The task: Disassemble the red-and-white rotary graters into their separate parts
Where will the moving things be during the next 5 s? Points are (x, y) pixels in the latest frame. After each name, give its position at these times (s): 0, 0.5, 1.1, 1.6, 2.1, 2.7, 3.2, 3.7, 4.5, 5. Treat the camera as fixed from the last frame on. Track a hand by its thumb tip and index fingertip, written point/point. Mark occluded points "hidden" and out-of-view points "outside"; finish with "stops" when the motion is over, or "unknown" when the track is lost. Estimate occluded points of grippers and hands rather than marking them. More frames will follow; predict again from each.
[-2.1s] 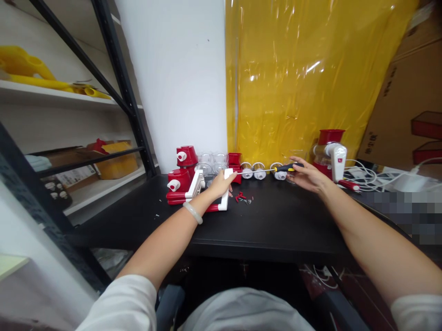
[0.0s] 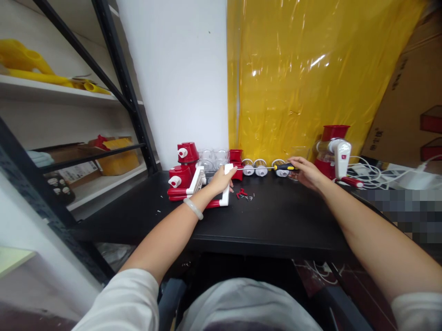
right hand: (288, 162)/(290, 162) (290, 160)/(291, 162) (287, 161)/(289, 163) (294, 163)/(294, 154) unknown

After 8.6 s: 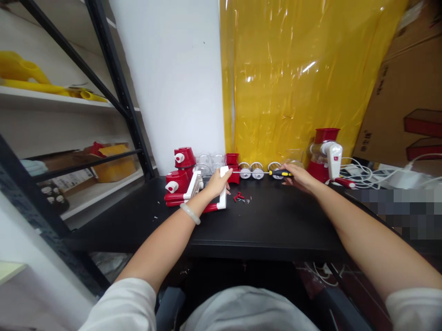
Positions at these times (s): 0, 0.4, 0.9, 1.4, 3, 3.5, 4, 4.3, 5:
black-and-yellow screwdriver: (271, 173) (272, 170) (272, 170) hidden (278, 172) stops
left hand: (234, 168)/(229, 172) (235, 169)/(229, 174) (235, 170)/(230, 175) (237, 171)/(230, 176) (235, 171)/(232, 180) (237, 172)/(236, 182) stops
right hand: (281, 164)/(281, 168) (287, 162)/(287, 162) (287, 165)/(289, 162) unknown

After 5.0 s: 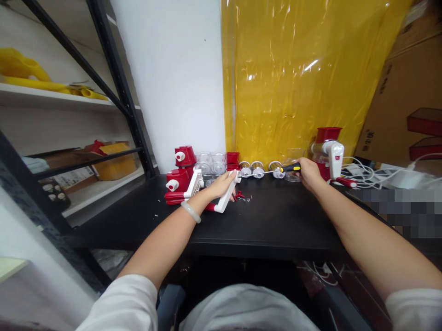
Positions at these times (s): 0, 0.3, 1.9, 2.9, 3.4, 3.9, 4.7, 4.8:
black-and-yellow screwdriver: (281, 169) (280, 170) (282, 168) (280, 170) (279, 170) (281, 169) (274, 177) (274, 177)
left hand: (237, 171)/(236, 180) (236, 170)/(237, 180) (236, 167)/(234, 172) (240, 185)/(236, 172) (240, 185)/(236, 173) (237, 188)/(236, 176) (237, 197)/(237, 187) (237, 197)/(237, 187)
right hand: (297, 163)/(295, 163) (297, 163)/(295, 163) (298, 162)/(296, 162) (297, 163)/(295, 164) (297, 163)/(295, 163) (299, 162)/(295, 163) (293, 166)/(291, 171) (291, 167)/(290, 171)

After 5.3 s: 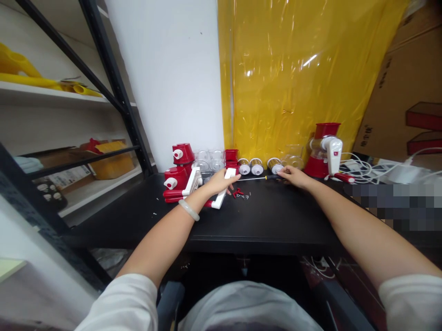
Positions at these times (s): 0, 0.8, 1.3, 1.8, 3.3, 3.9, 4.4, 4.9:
black-and-yellow screwdriver: (267, 177) (280, 179) stops
white crank arm with red grip: (223, 191) (223, 177) (229, 176) (230, 176) (223, 186) (227, 192) stops
white crank cover plate: hidden (226, 183) (233, 176) (235, 174) (264, 168) (262, 184) (279, 184) (279, 184)
left hand: (243, 176)/(234, 177) (220, 159)/(227, 161) (235, 166)/(232, 162) (236, 164)/(232, 161) (226, 156)/(228, 167) (235, 163)/(236, 179) (234, 164)/(237, 179) (231, 163)/(241, 181)
right hand: (276, 174)/(280, 173) (243, 164)/(244, 172) (231, 165)/(235, 172) (234, 165)/(238, 171) (269, 156)/(268, 163) (258, 178)/(260, 180) (250, 166)/(249, 164) (235, 185)/(231, 185)

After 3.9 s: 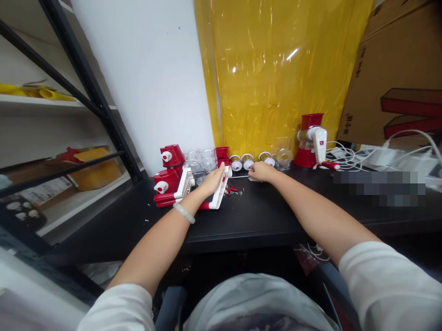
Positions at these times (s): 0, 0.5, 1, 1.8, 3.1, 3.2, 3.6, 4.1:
white crank cover plate: (254, 179) (270, 178) stops
left hand: (226, 161)/(228, 176) (225, 162)/(229, 177) (222, 161)/(233, 178) (227, 167)/(231, 186) (229, 180)/(229, 185) stops
right hand: (250, 173)/(252, 175) (241, 162)/(240, 161) (227, 183)/(223, 183) (228, 182)/(227, 182) (231, 182)/(229, 180) (231, 182)/(229, 181) (231, 181)/(229, 180) (233, 177)/(231, 177)

